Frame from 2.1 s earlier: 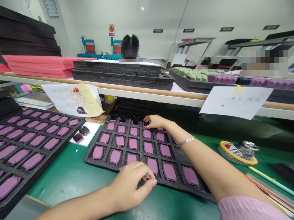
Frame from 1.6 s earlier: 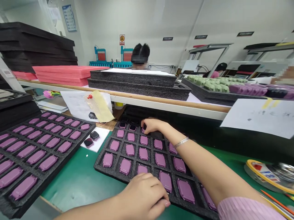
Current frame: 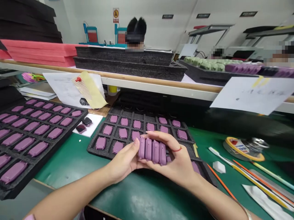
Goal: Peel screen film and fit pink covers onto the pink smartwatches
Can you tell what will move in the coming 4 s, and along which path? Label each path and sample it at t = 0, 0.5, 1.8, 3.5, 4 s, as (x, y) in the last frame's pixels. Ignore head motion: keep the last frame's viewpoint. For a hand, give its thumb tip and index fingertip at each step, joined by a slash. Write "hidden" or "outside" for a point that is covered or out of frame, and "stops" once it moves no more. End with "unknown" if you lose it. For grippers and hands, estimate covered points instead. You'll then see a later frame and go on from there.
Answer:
stack of pink smartwatches: (152, 151) (155, 163) (142, 152) (140, 154) (142, 150)
left hand: (140, 136)/(152, 146) (155, 151)/(157, 158) (161, 163)/(152, 150) (155, 171)/(144, 147) (155, 160)/(142, 145)
right hand: (142, 157)/(147, 134) (142, 169)/(152, 136) (134, 167)/(129, 129) (83, 101)/(85, 99) (125, 118)/(127, 118)

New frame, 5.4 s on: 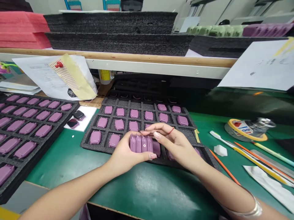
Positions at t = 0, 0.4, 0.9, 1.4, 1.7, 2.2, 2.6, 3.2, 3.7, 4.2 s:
stack of pink smartwatches: (140, 144) (140, 144) (136, 143) (134, 143) (136, 143) (139, 144) (140, 141) (147, 153) (150, 153) (150, 156)
pink smartwatch: (145, 144) (148, 146) (156, 134) (203, 103) (191, 110) hidden hidden hidden hidden hidden
left hand: (156, 154)/(143, 137) (151, 142)/(143, 136) (139, 132)/(143, 136) (139, 141)/(138, 134) (146, 139)/(142, 134) (149, 142)/(145, 135) (146, 144)/(142, 132) (147, 134)/(155, 139) (147, 134)/(156, 143) (163, 170)/(158, 149)
right hand: (151, 136)/(146, 132) (141, 154)/(138, 135) (154, 140)/(153, 120) (188, 103)/(189, 99) (186, 111)/(186, 107) (190, 99)/(193, 95) (144, 153)/(140, 124) (138, 162)/(138, 128) (138, 162)/(147, 123) (141, 166)/(151, 125)

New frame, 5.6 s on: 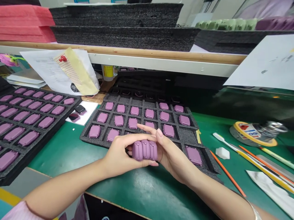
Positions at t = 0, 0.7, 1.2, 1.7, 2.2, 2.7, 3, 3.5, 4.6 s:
stack of pink smartwatches: (145, 150) (149, 146) (149, 148) (143, 145) (144, 146) (144, 146) (144, 146) (144, 146) (142, 146)
left hand: (159, 167)/(157, 140) (159, 167)/(156, 142) (154, 152)/(152, 143) (156, 155)/(151, 141) (158, 161)/(153, 140) (154, 158)/(152, 140) (153, 157)/(152, 140) (154, 158)/(152, 140) (157, 163)/(155, 141)
right hand: (155, 127)/(136, 126) (137, 156)/(150, 113) (139, 153)/(146, 116) (136, 153)/(142, 114) (137, 152)/(142, 113) stops

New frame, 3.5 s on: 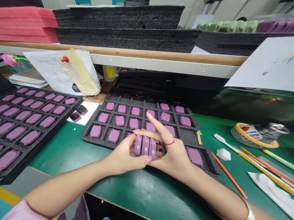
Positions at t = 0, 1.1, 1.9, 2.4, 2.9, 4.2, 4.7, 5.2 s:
stack of pink smartwatches: (145, 146) (143, 146) (140, 142) (142, 146) (144, 146) (145, 148) stops
small white wipe: (223, 154) (223, 154) (223, 154) (225, 149) (281, 126) (152, 155) (219, 141) (225, 146)
left hand: (155, 158)/(153, 140) (158, 163)/(157, 141) (156, 155)/(147, 128) (158, 158)/(151, 138) (158, 163)/(153, 140) (158, 163)/(153, 143) (159, 169)/(154, 144) (158, 171)/(151, 139)
right hand: (137, 152)/(147, 113) (139, 151)/(145, 113) (141, 169)/(143, 123) (228, 146)/(229, 147) (269, 116)/(278, 125) (156, 153)/(154, 157) (214, 141)/(225, 145) (196, 137)/(184, 137)

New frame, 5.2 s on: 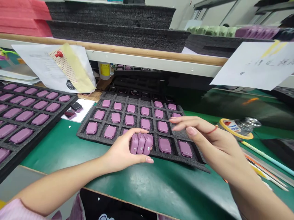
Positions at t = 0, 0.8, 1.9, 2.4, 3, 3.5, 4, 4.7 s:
stack of pink smartwatches: (141, 144) (143, 153) (141, 146) (130, 144) (132, 142) (128, 145) (125, 146) (127, 138)
pink smartwatch: hidden hidden hidden (141, 136) (144, 138) (138, 141) (136, 141) (143, 145)
small white wipe: (213, 139) (222, 146) stops
clear screen film: hidden hidden hidden (141, 136) (148, 130) (133, 123) (144, 136) hidden
left hand: (153, 162)/(146, 133) (151, 158)/(157, 147) (155, 158)/(153, 138) (138, 125)/(151, 135) (140, 129)/(149, 133) (135, 125)/(147, 140) (135, 126)/(146, 138) (139, 128)/(139, 138)
right hand: (186, 127)/(176, 129) (130, 165)/(133, 124) (162, 131)/(158, 114) (141, 147)/(145, 138) (156, 130)/(159, 133) (134, 154)/(135, 128) (164, 156)/(149, 146) (138, 148)/(139, 138)

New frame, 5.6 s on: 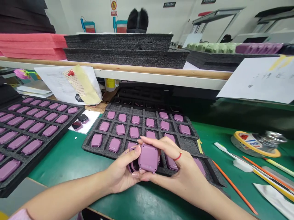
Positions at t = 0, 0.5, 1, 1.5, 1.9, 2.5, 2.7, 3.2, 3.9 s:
stack of pink smartwatches: (132, 159) (131, 156) (130, 159) (131, 163) (131, 163) (130, 165) (133, 167) (129, 164) (137, 160)
pink smartwatch: (148, 158) (153, 113) (147, 115) (147, 115) (147, 115) (147, 115) (147, 115) (147, 115) hidden
pink smartwatch: hidden hidden (140, 153) (143, 157) (143, 158) (142, 159) (142, 163) (142, 159) (143, 111)
clear screen film: hidden hidden (141, 152) (149, 147) (172, 128) (142, 159) hidden hidden hidden
left hand: (142, 145)/(149, 158) (139, 139)/(142, 149) (136, 136)/(147, 150) (138, 137)/(151, 153) (138, 138)/(156, 153) (139, 139)/(154, 159) (142, 143)/(151, 161) (142, 139)/(153, 158) (148, 142)/(149, 156)
right hand: (140, 172)/(140, 139) (148, 115)/(149, 110) (140, 150)/(141, 137) (159, 145)/(162, 153) (181, 139)/(189, 135) (152, 178)/(138, 170) (137, 173)/(137, 147) (140, 170)/(140, 148) (139, 111)/(140, 106)

